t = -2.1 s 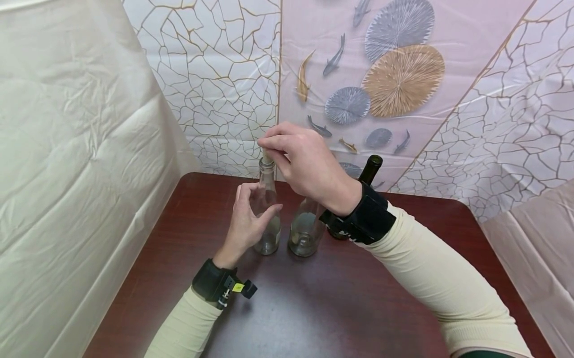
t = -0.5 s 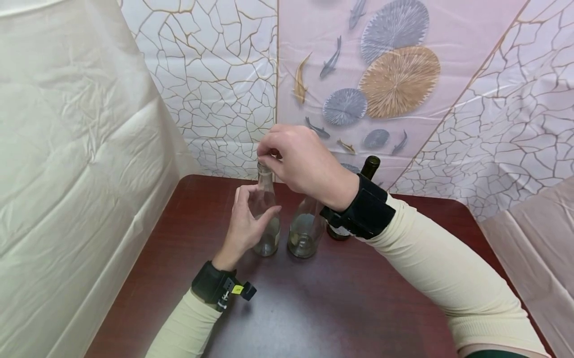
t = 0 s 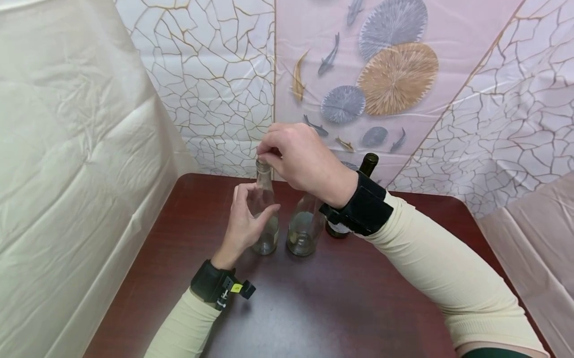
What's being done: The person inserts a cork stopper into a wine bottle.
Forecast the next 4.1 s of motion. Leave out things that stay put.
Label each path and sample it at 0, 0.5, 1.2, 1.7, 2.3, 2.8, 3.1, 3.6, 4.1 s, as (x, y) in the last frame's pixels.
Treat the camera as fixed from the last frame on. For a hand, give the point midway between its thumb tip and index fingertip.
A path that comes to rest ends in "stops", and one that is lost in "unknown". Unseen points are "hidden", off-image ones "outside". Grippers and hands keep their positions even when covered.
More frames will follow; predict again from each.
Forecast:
left hand: (276, 197) (276, 197) (276, 196) (276, 196) (265, 221) (291, 256) (300, 262) (304, 268) (304, 268)
right hand: (266, 157) (265, 157) (266, 157) (268, 156) (306, 201) (327, 239) (332, 245) (360, 233) (371, 224)

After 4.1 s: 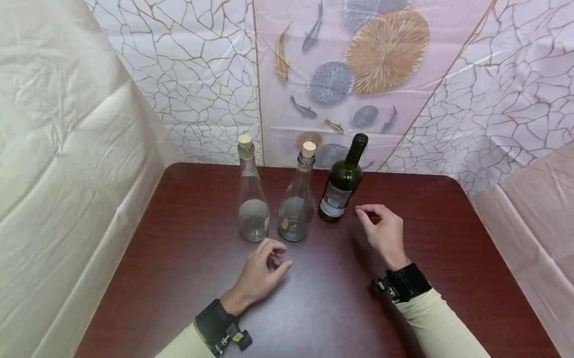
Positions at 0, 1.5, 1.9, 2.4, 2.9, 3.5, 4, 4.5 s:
tan cork stopper: (359, 209) hidden hidden hidden (349, 217) (329, 223) (314, 233) (311, 236)
left hand: (295, 255) (294, 256) (293, 256) (294, 257) (297, 256) (309, 246) (319, 237) (316, 238)
right hand: (363, 209) (361, 210) (361, 209) (357, 213) (352, 216) (335, 216) (323, 226) (320, 231)

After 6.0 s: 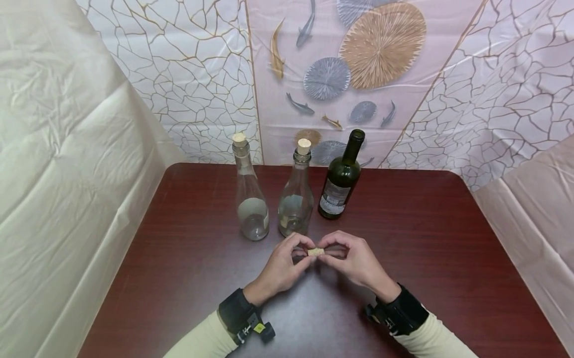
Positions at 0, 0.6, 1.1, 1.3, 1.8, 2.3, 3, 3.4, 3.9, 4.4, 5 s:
tan cork stopper: (316, 253) (328, 249) (331, 252) (331, 255) (337, 259) (343, 260) stops
left hand: (319, 253) (327, 242) (347, 215) (355, 202) (361, 170) (360, 158) (358, 156) (359, 159) (359, 165) (359, 170) (360, 177)
right hand: (324, 252) (334, 250) (339, 251) (341, 253) (346, 257) (351, 259) stops

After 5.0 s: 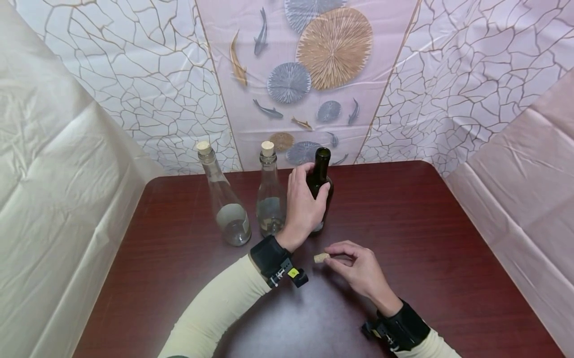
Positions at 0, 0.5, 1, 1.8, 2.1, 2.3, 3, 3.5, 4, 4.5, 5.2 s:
tan cork stopper: (321, 258) (321, 253) (332, 227) (338, 195) (338, 182) (337, 179) (336, 159) (333, 150) (327, 144) (321, 146) (319, 148)
right hand: (330, 255) (330, 249) (340, 223) (346, 189) (345, 177) (343, 173) (340, 152) (337, 141) (329, 137) (324, 138) (321, 141)

